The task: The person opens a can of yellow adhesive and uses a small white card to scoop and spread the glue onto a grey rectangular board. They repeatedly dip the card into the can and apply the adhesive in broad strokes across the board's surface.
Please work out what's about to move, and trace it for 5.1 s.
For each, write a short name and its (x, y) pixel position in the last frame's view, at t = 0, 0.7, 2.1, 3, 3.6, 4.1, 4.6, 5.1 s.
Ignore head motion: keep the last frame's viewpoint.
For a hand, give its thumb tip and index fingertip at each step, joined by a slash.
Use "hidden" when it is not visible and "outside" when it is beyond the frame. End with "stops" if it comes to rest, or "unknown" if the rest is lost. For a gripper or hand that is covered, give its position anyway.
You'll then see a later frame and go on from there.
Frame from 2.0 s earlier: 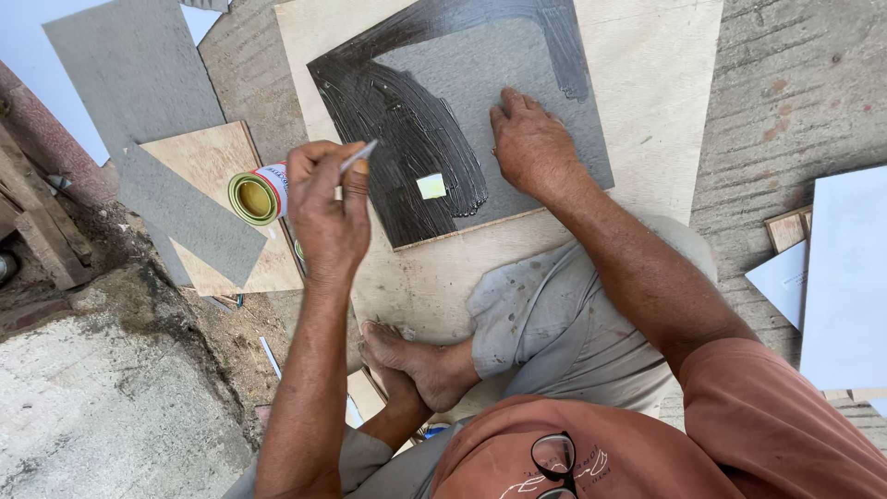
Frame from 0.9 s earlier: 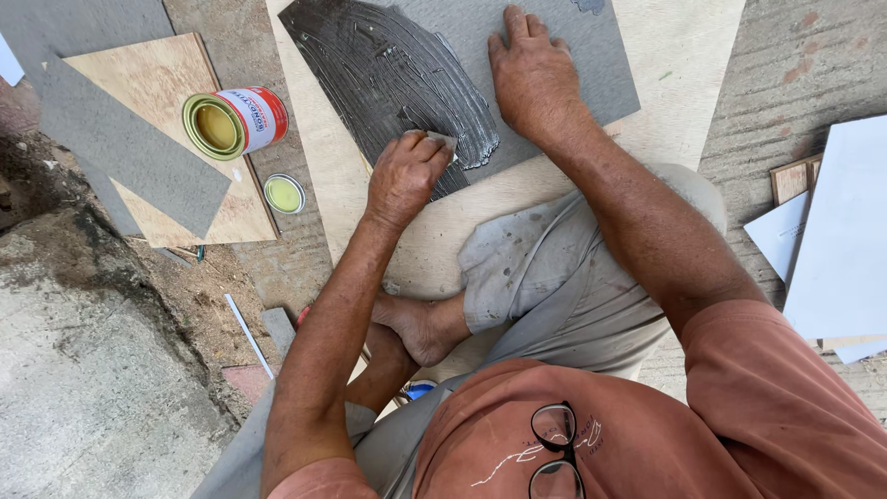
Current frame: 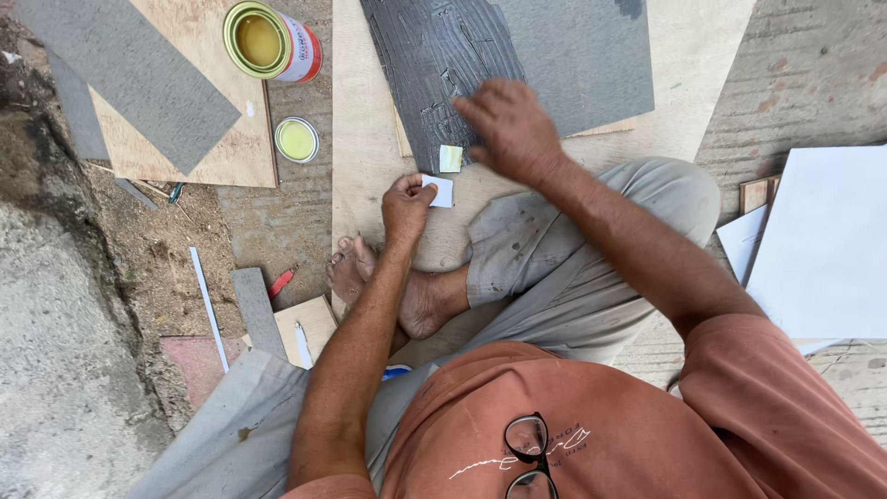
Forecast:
small white spreader card: (438, 191) (457, 186) (437, 166) (216, 41) (177, 71) (257, 187) (244, 169) (262, 159)
grey rectangular board: (510, 58) (505, 15) stops
left hand: (436, 187)/(431, 179) (454, 178)/(467, 160) (434, 160)/(435, 140) (207, 48)/(180, 26) (175, 84)/(152, 78) (237, 187)/(234, 186) (217, 166)/(215, 165) (235, 144)/(232, 145)
right hand: (473, 157)/(458, 99) (470, 166)/(449, 123) outside outside outside outside (566, 56)/(562, 39) (495, 148)/(484, 133)

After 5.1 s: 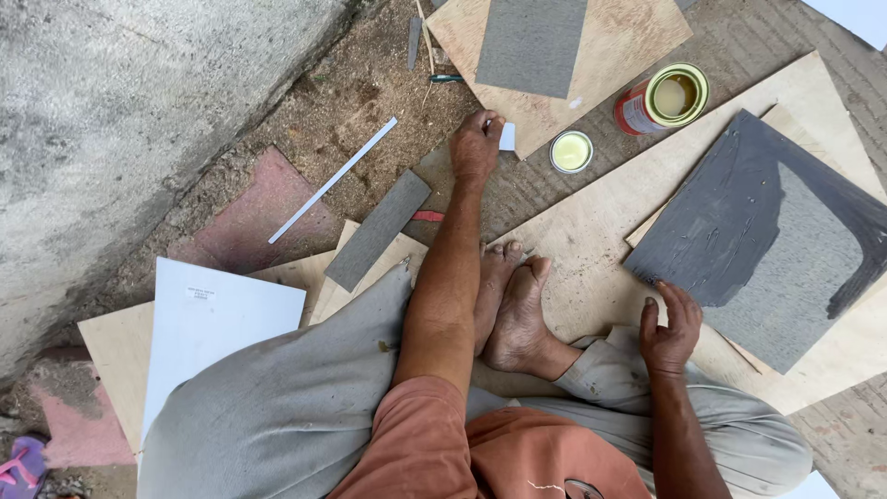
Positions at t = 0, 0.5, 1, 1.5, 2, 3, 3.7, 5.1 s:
small white spreader card: (506, 136) (536, 102) (580, 108) (608, 91) (639, 72) (635, 87) (620, 79) (724, 177)
left hand: (507, 109)/(499, 105) (533, 90)/(526, 89) (576, 118)/(573, 98) (653, 84)/(650, 64) (666, 51)/(661, 25) (623, 88)/(628, 80) (614, 69)/(613, 61) (718, 172)/(715, 176)
right hand: (653, 300)/(661, 286) (655, 302)/(668, 285) (637, 250)/(655, 228) (588, 264)/(600, 247) (622, 197)/(675, 166) (723, 279)/(780, 265) (728, 262)/(772, 247) (739, 295)/(811, 288)

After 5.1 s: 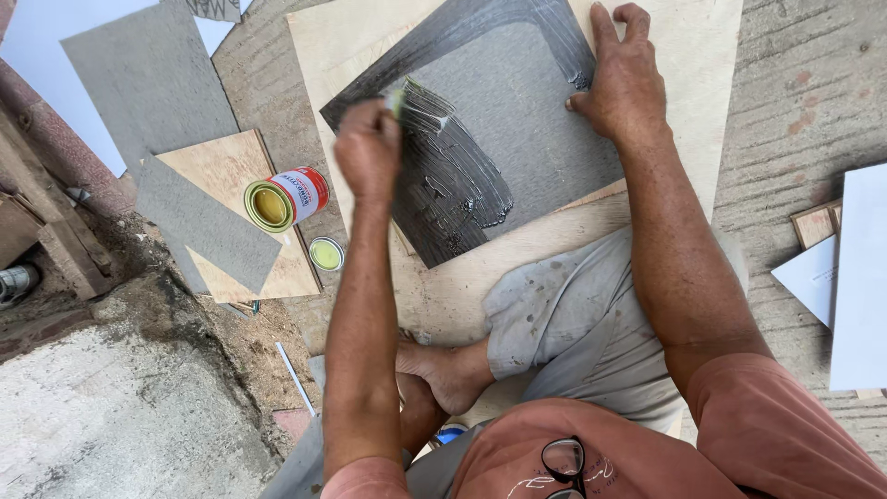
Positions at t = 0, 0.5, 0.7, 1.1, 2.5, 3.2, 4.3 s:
small white spreader card: (395, 101) (539, 105) (384, 79) (552, 69) (376, 87) (544, 100) (369, 123)
left hand: (386, 109)/(389, 113) (537, 113)/(537, 103) (393, 85)/(391, 81) (531, 69)/(533, 67) (370, 74)/(365, 74) (528, 82)/(531, 80) (367, 121)/(370, 122)
right hand: (568, 106)/(601, 10) (565, 111)/(598, 11) (584, 102)/(609, 8) (584, 104)/(606, 13) (595, 91)/(590, 30) (593, 87)/(600, 36) (603, 90)/(607, 35)

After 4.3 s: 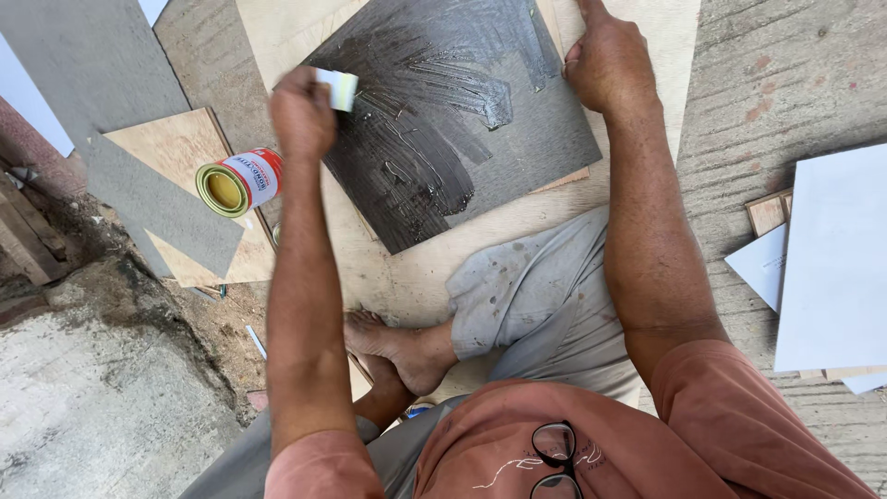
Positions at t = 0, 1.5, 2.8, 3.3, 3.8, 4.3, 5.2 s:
small white spreader card: (337, 90) (477, 198) (210, 191) (206, 222) (479, 156) (488, 178) (465, 107)
left hand: (335, 88)/(338, 90) (452, 210)/(452, 213) (199, 196)/(197, 195) (198, 215)/(194, 207) (477, 176)/(482, 175) (482, 179)/(490, 181) (503, 164)/(511, 171)
right hand: (580, 57)/outside (591, 58)/(595, 65) (598, 46)/outside (591, 38)/outside (575, 41)/(577, 26) (569, 37)/(569, 34) (570, 48)/(565, 0)

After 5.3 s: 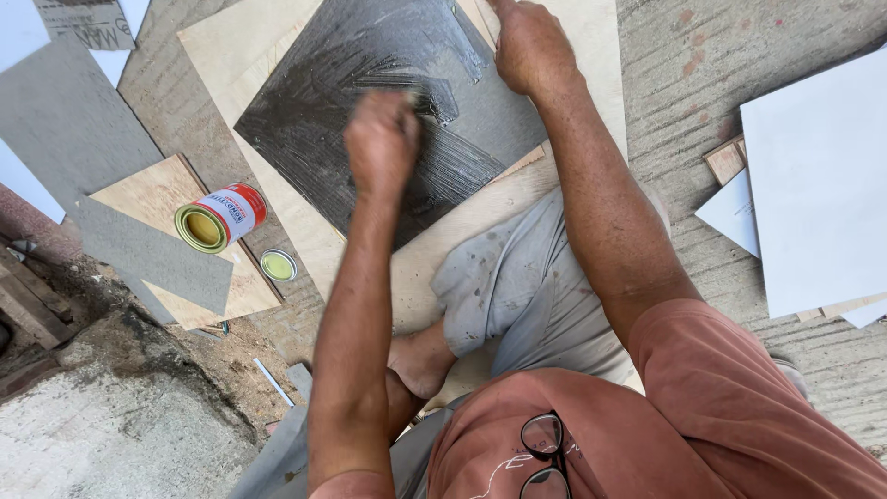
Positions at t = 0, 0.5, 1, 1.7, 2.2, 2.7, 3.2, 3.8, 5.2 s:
small white spreader card: (413, 100) (347, 58) (378, 97) (420, 149) (181, 223) (198, 223) (209, 247) (425, 41) (468, 113)
left hand: (415, 114)/(415, 109) (354, 74)/(356, 67) (412, 103)/(416, 94) (415, 157)/(419, 153) (175, 236)/(166, 232) (187, 228)/(186, 224) (199, 239)/(203, 235) (407, 44)/(409, 35) (458, 117)/(464, 111)
right hand: (508, 38)/outside (507, 42)/outside (508, 40)/outside (501, 33)/outside (513, 27)/outside outside (573, 31)/outside (566, 148)/(561, 110) (568, 148)/(542, 120)

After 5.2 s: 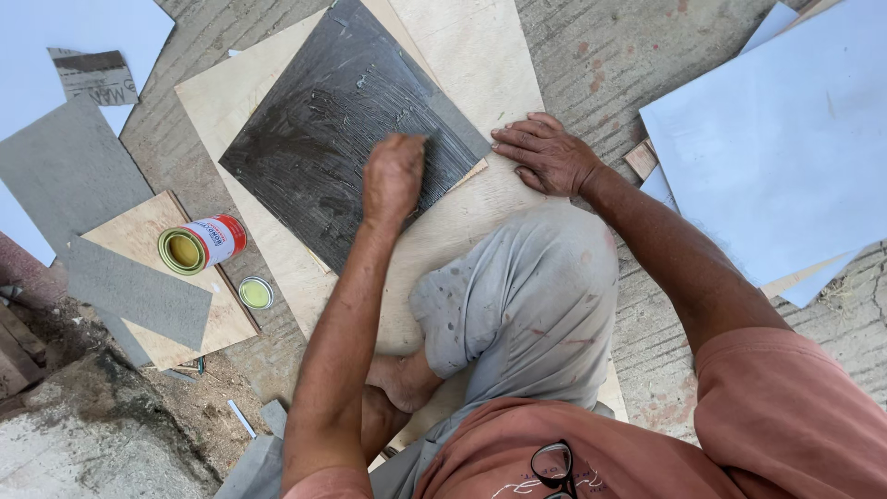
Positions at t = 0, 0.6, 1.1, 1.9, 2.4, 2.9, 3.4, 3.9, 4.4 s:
small white spreader card: (427, 140) (391, 94) (397, 82) (425, 99) (395, 65) (308, 117) (419, 110) (474, 152) (452, 138)
left hand: (418, 143)/(423, 139) (384, 85)/(380, 80) (389, 74)/(384, 69) (420, 96)/(416, 92) (390, 54)/(384, 50) (302, 108)/(294, 106) (415, 108)/(410, 103) (456, 139)/(453, 130) (449, 139)/(443, 134)

